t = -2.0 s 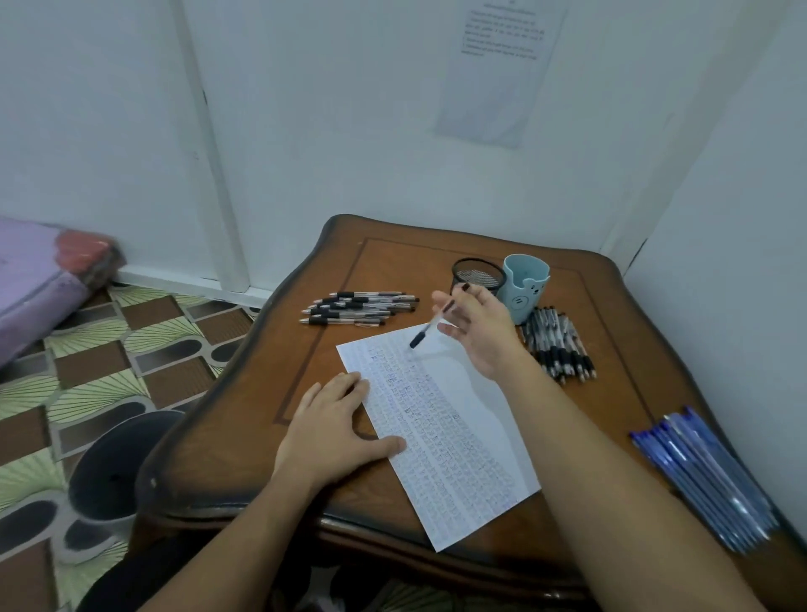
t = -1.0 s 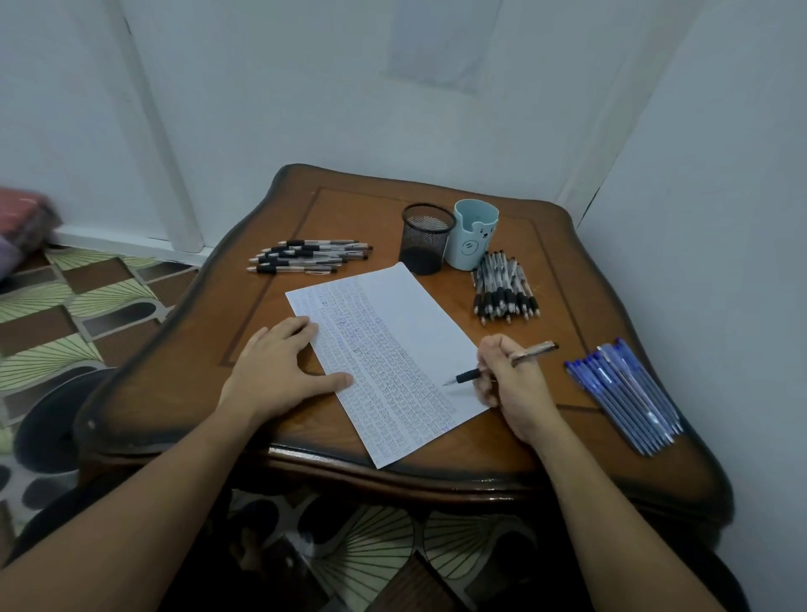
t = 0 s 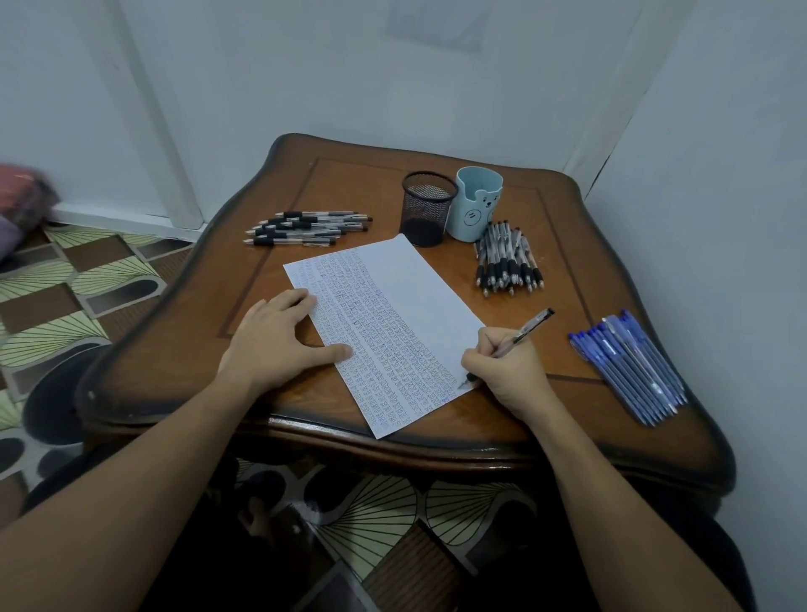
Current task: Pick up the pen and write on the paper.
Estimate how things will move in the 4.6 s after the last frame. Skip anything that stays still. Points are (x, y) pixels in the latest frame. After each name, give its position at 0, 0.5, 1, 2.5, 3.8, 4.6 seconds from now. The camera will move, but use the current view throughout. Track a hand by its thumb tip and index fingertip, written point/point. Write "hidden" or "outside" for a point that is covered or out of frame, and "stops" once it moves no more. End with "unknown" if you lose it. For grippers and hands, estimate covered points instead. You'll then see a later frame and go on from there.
clear pen with black grip: (508, 344) (508, 346) (509, 346) (534, 331) (545, 257) (529, 257)
right hand: (463, 359)/(493, 367) (464, 356)/(493, 368) (467, 358)/(494, 365) (504, 306)/(498, 333) (543, 251)/(547, 245) (530, 231)/(521, 224)

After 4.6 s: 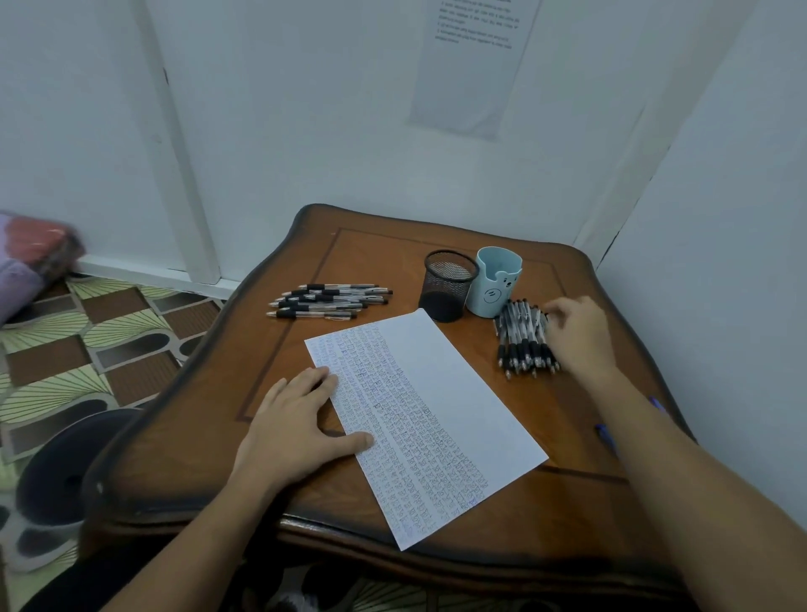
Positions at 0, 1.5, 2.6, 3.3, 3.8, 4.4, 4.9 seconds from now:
clear pen with black grip: (311, 314) (483, 376) (530, 427) (527, 427) (534, 426) stops
left hand: (375, 436)/(337, 363) (364, 410)/(340, 367) (372, 434)/(341, 369) stops
right hand: (552, 316)/(542, 307) (489, 312)/(465, 330) (477, 436)/(505, 451) (476, 436)/(503, 451) (482, 437)/(512, 448) (480, 437)/(511, 448) (485, 438)/(518, 447)

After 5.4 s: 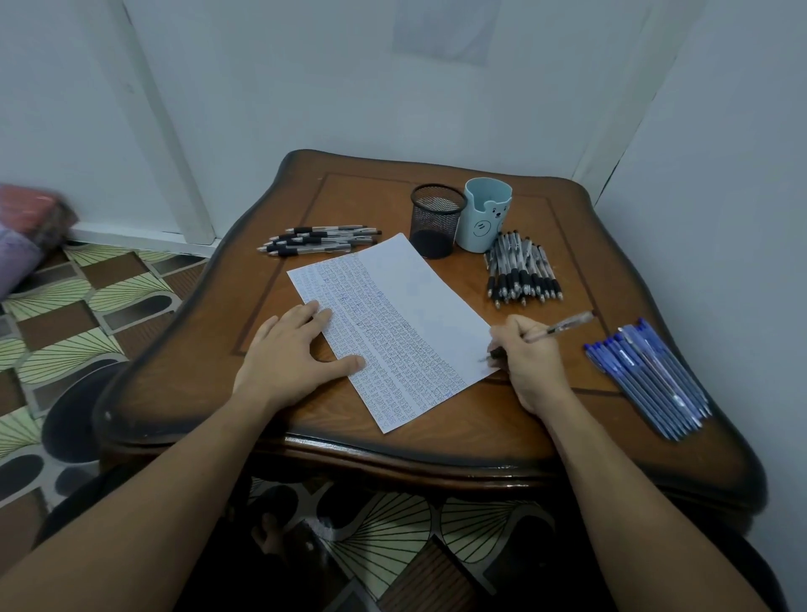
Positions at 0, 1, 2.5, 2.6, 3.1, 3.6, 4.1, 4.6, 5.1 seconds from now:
white sheet of paper with writing: (390, 327) (390, 327) (371, 349) (377, 353) (416, 389) (405, 380) (391, 367) (390, 358) (390, 358)
clear pen with black grip: (538, 336) (474, 292) hidden hidden hidden hidden (445, 269) stops
clear pen with black grip: (310, 250) (310, 250) (331, 236) (361, 233) (443, 265) (413, 247) stops
left hand: (362, 359)/(331, 305) (361, 366)/(328, 306) (328, 323)/(320, 296) (329, 320)/(323, 293) (362, 345)/(345, 325) (362, 330)/(353, 307) (357, 312)/(359, 281) (354, 313)/(364, 285) (354, 313)/(364, 286)
right hand: (488, 329)/(501, 347) (464, 280)/(469, 283) (358, 232)/(359, 229) (380, 213)/(381, 211) (429, 225)/(420, 230) (406, 234)/(394, 251) (380, 264)/(397, 268) stops

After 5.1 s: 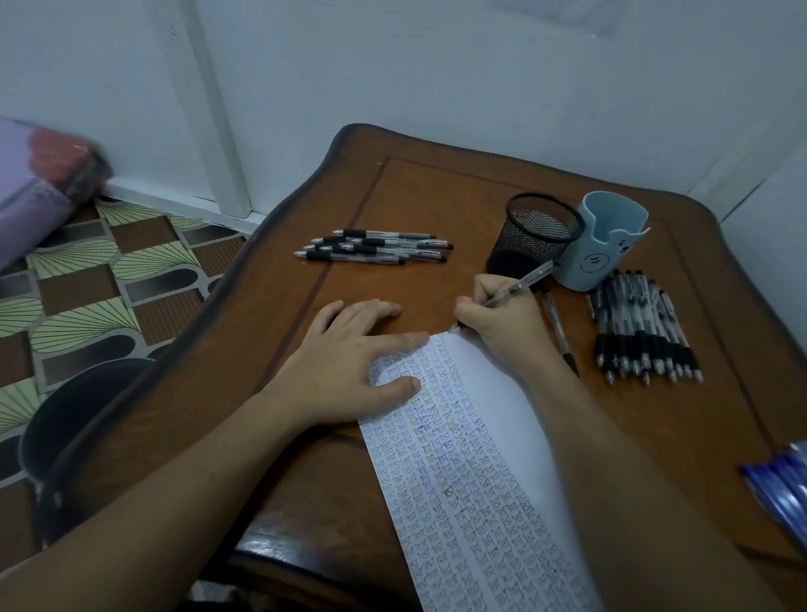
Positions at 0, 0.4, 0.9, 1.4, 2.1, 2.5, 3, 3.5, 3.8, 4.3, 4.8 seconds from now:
clear pen with black grip: (506, 294) (506, 292) (506, 293) (511, 289) (512, 288) (509, 289) (526, 277) (623, 265) (602, 333) (582, 328) (562, 324)
right hand: (455, 305)/(487, 314) (454, 304)/(482, 312) (458, 305)/(492, 314) (462, 304)/(496, 312) (463, 303)/(494, 312) (464, 302)/(494, 313) (532, 237)/(501, 251) (590, 237)/(569, 255) (575, 305)/(579, 320) (470, 275)/(462, 275) (433, 274)/(434, 269)

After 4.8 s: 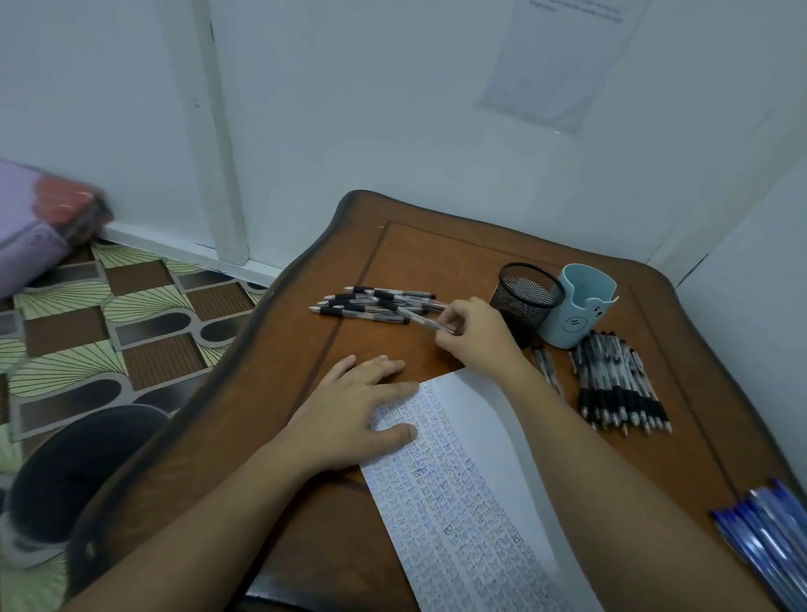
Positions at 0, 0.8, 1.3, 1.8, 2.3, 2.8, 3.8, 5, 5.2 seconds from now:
clear pen with black grip: (419, 318) (512, 341) (496, 347) (489, 351) (492, 347) (490, 348) (490, 347) (495, 334) (525, 336)
right hand: (436, 330)/(437, 326) (507, 290)/(481, 290) (458, 322)/(460, 339) (438, 355)/(467, 369) (443, 355)/(474, 364) (441, 352)/(468, 364) (445, 355)/(473, 365) (496, 296)/(469, 310) (516, 295)/(492, 313)

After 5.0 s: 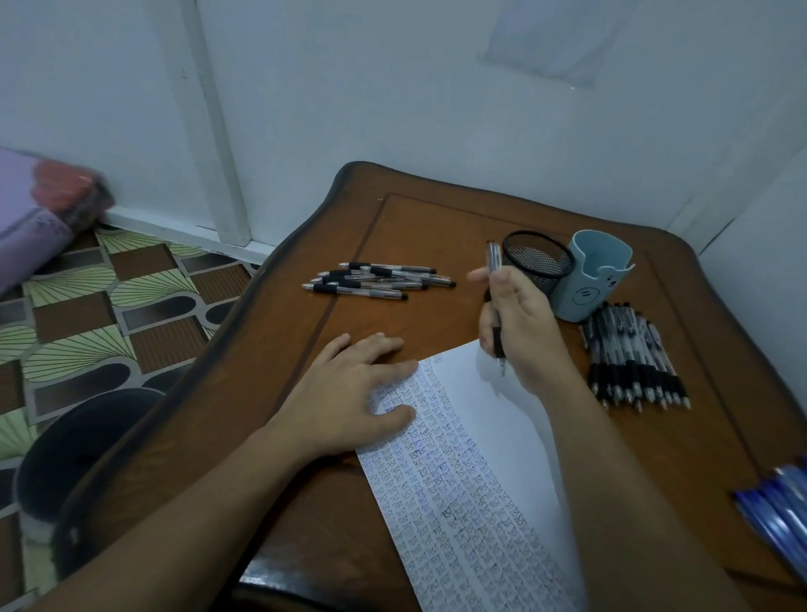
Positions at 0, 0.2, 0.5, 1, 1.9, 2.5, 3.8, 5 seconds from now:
clear pen with black grip: (497, 307) (529, 308) (586, 348) hidden hidden hidden (564, 365) (564, 365)
clear pen with black grip: (354, 291) (354, 291) (354, 291) (354, 291) (417, 266) (514, 322) (487, 328) (489, 326)
right hand: (497, 265)/(468, 282) (520, 263)/(493, 284) (564, 313)/(567, 329) (531, 309)/(528, 313) (493, 260)/(494, 261) (513, 249)/(511, 257) (437, 336)/(468, 347) (440, 336)/(472, 345)

